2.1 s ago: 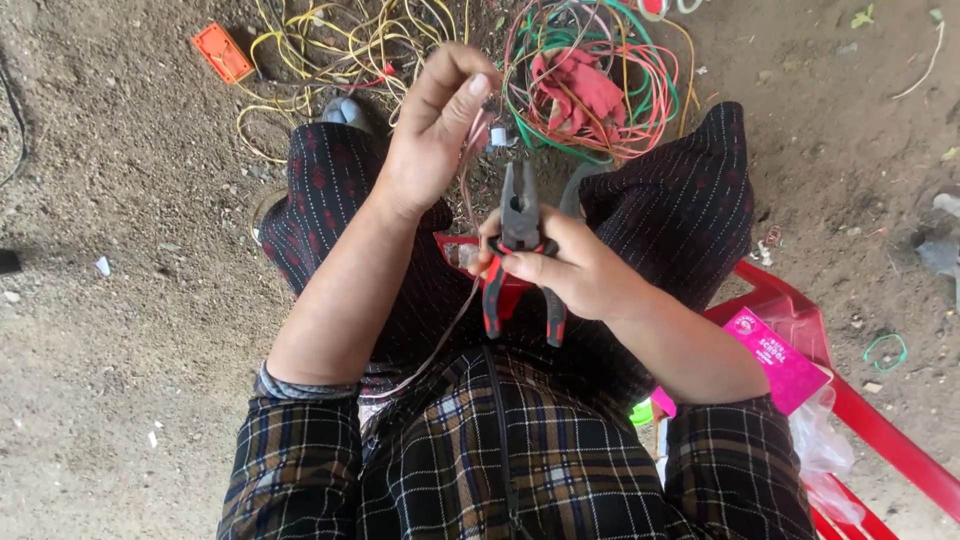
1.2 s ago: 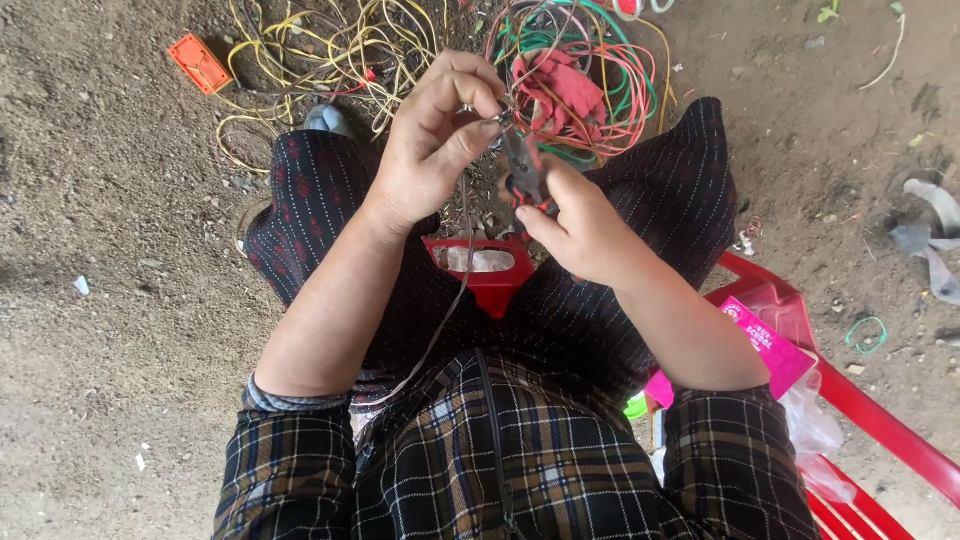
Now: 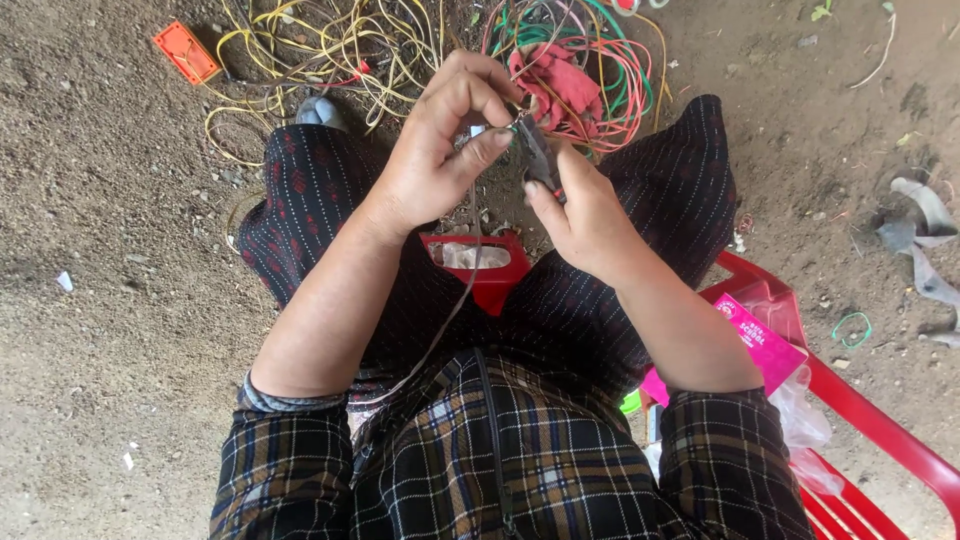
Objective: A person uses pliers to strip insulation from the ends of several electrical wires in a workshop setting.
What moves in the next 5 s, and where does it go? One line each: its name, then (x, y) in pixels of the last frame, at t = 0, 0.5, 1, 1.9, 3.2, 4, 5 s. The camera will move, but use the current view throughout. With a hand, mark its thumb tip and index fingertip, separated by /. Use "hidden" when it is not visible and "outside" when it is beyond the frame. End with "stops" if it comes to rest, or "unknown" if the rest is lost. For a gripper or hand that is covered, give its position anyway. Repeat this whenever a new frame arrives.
pliers with red and black handles: (538, 156) (494, 203) (490, 212) (501, 194) (564, 162) (557, 140) (597, 145)
thin grey-brown wire: (475, 267) (455, 286) (450, 291) (446, 292) (498, 276) (488, 274) (542, 272)
left hand: (511, 131)/(498, 132) (454, 56)/(442, 71) (444, 48)/(435, 39) (443, 46)/(440, 56) (485, 151)/(475, 167) (426, 86)/(508, 68) (526, 154)/(530, 147)
right hand: (531, 188)/(529, 147) (493, 224)/(490, 205) (490, 231)/(491, 215) (499, 221)/(479, 179) (564, 189)/(562, 160) (522, 161)/(525, 125) (576, 132)/(571, 123)

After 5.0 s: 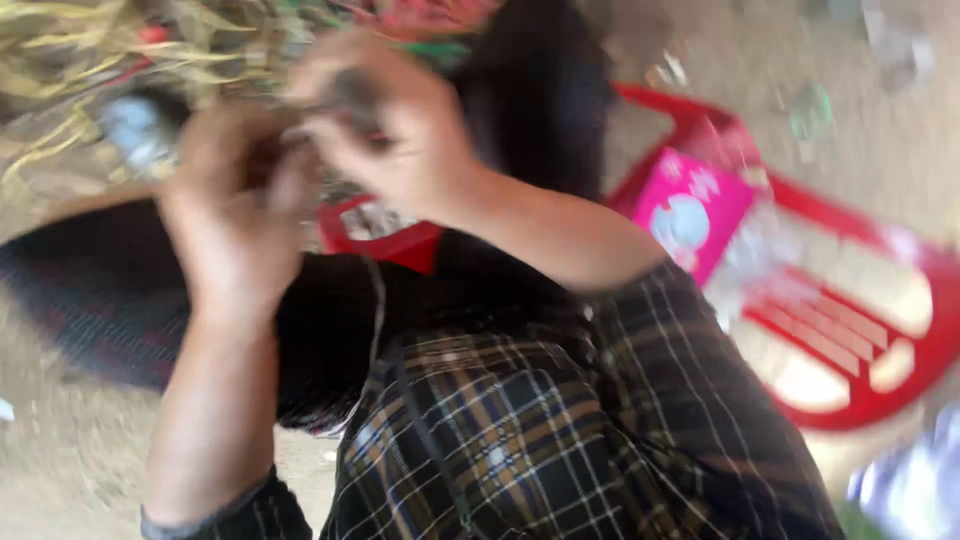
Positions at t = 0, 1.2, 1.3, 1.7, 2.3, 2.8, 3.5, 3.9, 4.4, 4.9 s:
pliers with red and black handles: (357, 108) (302, 80) (290, 74) (318, 84) (297, 132) (293, 121) (277, 124) (253, 127) (248, 128) (266, 124)
thin grey-brown wire: (378, 293) (403, 268) (390, 273) (333, 316) (275, 325) (272, 322) (252, 337) (249, 339) (244, 338) (255, 334)
left hand: (300, 139)/(292, 132) (319, 98)/(300, 115) (304, 93)/(292, 106) (278, 131)/(265, 128) (208, 167)/(229, 169) (234, 181)/(245, 162) (221, 171)/(218, 169) (206, 170)/(219, 171) (217, 178)/(211, 186) (214, 183)/(233, 179)
right hand: (315, 105)/(299, 95) (307, 117)/(297, 84) (305, 113)/(303, 88) (315, 116)/(287, 103) (241, 135)/(234, 144) (243, 144)/(233, 131) (240, 157)/(208, 119) (199, 167)/(180, 112) (196, 166)/(184, 117) (223, 164)/(201, 139)

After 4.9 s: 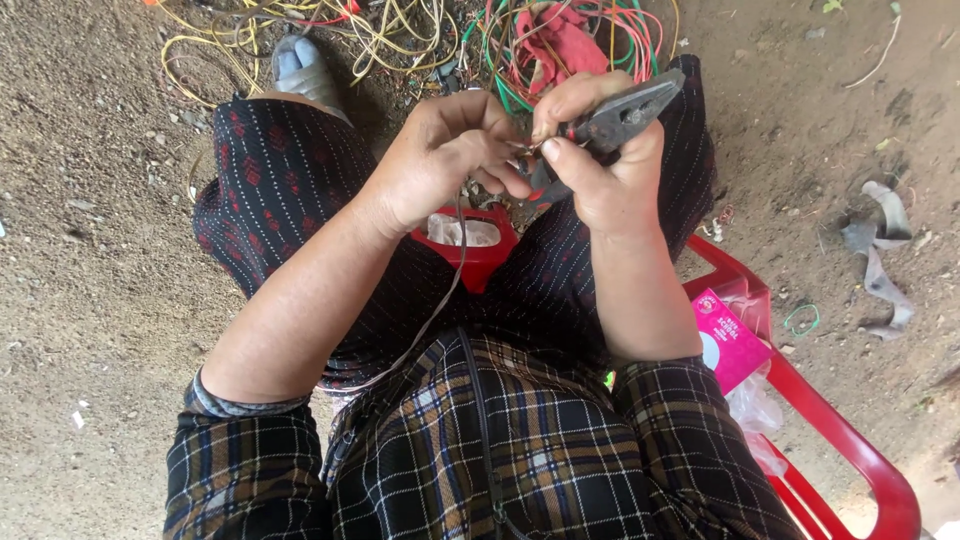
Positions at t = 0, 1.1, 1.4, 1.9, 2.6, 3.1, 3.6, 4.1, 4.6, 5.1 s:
pliers with red and black handles: (603, 129) (584, 122) (584, 120) (541, 190) (574, 126) (584, 130) (567, 206) (582, 114) (586, 126) (537, 244)
thin grey-brown wire: (461, 264) (449, 271) (454, 262) (449, 265) (448, 268) (455, 264) (464, 276) (439, 282) stops
left hand: (499, 144)/(511, 149) (497, 136)/(495, 141) (499, 136)/(496, 142) (487, 140)/(486, 149) (483, 139)/(485, 145) (505, 140)/(493, 147) (503, 141)/(493, 148) (487, 120)/(477, 127) (497, 127)/(488, 137) (476, 136)/(484, 142)
right hand: (542, 137)/(554, 116) (533, 129)/(534, 89) (533, 138)/(534, 104) (526, 141)/(527, 146) (532, 133)/(526, 117) (533, 142)/(544, 111) (543, 135)/(546, 145) (540, 106)/(537, 91) (529, 124)/(548, 103) (526, 164)/(520, 181)

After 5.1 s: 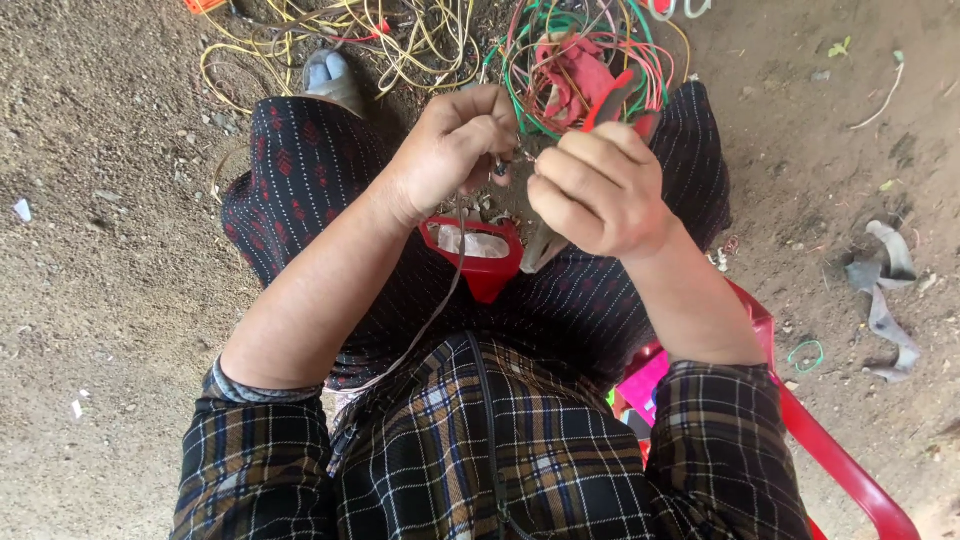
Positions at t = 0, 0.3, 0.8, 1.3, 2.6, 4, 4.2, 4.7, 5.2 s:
pliers with red and black handles: (552, 237) (615, 116) (595, 120) (609, 129) (582, 118) (551, 208) (537, 211) (544, 203) (557, 193)
left hand: (498, 136)/(505, 140) (510, 114)/(501, 125) (508, 121)/(503, 128) (509, 121)/(498, 130) (500, 99)/(495, 111) (525, 129)/(526, 129) (526, 129)/(531, 134) (523, 126)/(530, 131) (519, 123)/(524, 128)
right hand: (546, 159)/(539, 176) (573, 110)/(567, 107) (548, 118)/(556, 105) (550, 129)/(572, 111) (547, 123)/(554, 83) (545, 260)/(529, 215) (538, 264)/(525, 210) (548, 257)/(538, 200) (564, 236)/(548, 186)

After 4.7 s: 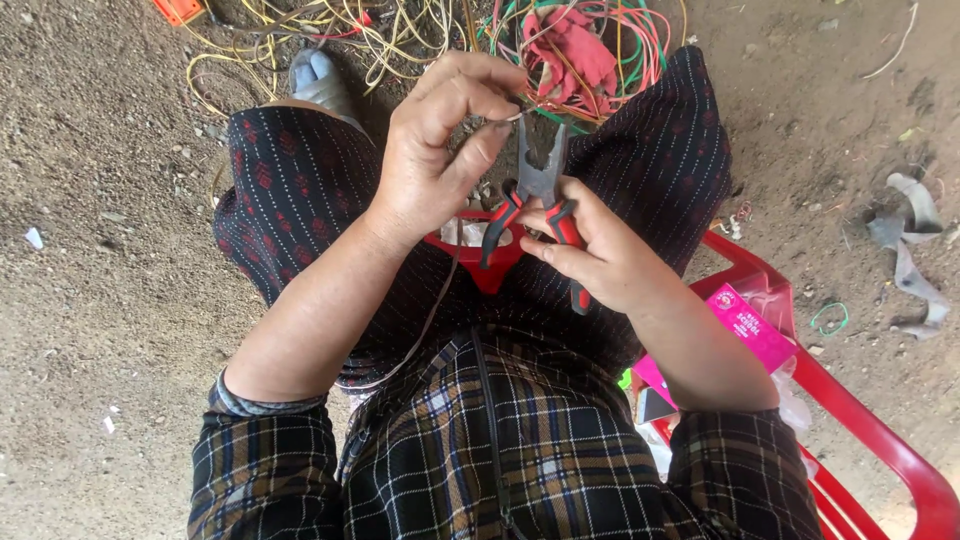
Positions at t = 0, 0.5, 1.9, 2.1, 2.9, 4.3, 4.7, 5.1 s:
pliers with red and black handles: (537, 192) (550, 180) (547, 159) (545, 159) (559, 153) (507, 165) (502, 164) (515, 166)
left hand: (503, 116)/(510, 122) (499, 113)/(504, 118) (480, 103)/(483, 125) (481, 103)/(485, 121) (484, 100)/(489, 118) (460, 87)/(463, 108) (462, 91)/(466, 104) (479, 93)/(483, 108)
right hand: (545, 248)/(530, 189) (560, 225)/(540, 174) (562, 202)/(548, 156) (560, 205)/(545, 157) (590, 193)/(561, 138) (509, 212)/(503, 141) (506, 216)/(497, 151) (528, 214)/(506, 157)

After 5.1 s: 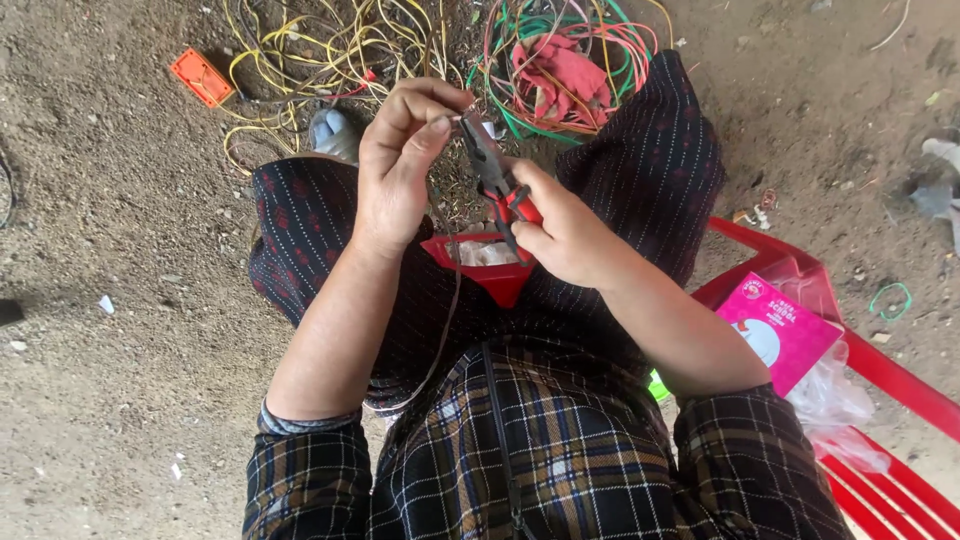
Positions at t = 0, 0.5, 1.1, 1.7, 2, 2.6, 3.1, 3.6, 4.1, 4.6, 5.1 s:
pliers with red and black handles: (497, 180) (505, 172) (486, 170) (500, 187) (505, 184) (515, 179) stops
thin grey-brown wire: (458, 278) (474, 279) (470, 284) (476, 280) (469, 276) (471, 278) (479, 279) (484, 277) (473, 277) (471, 278) (457, 278)
left hand: (442, 119)/(447, 131) (462, 124)/(445, 143) (460, 127)/(431, 147) (437, 110)/(441, 132) (444, 112)/(446, 137) (451, 115)/(452, 135) (454, 118)/(447, 145) (454, 116)/(445, 147) (465, 138)/(458, 134) (465, 131)/(463, 134) (465, 136)/(454, 134)
right hand: (515, 222)/(487, 173) (536, 212)/(501, 160) (532, 207)/(493, 158) (525, 225)/(498, 182) (529, 220)/(500, 174) (537, 217)/(512, 172) (541, 218)/(514, 169) (546, 214)/(518, 167) (541, 210)/(523, 166) stops

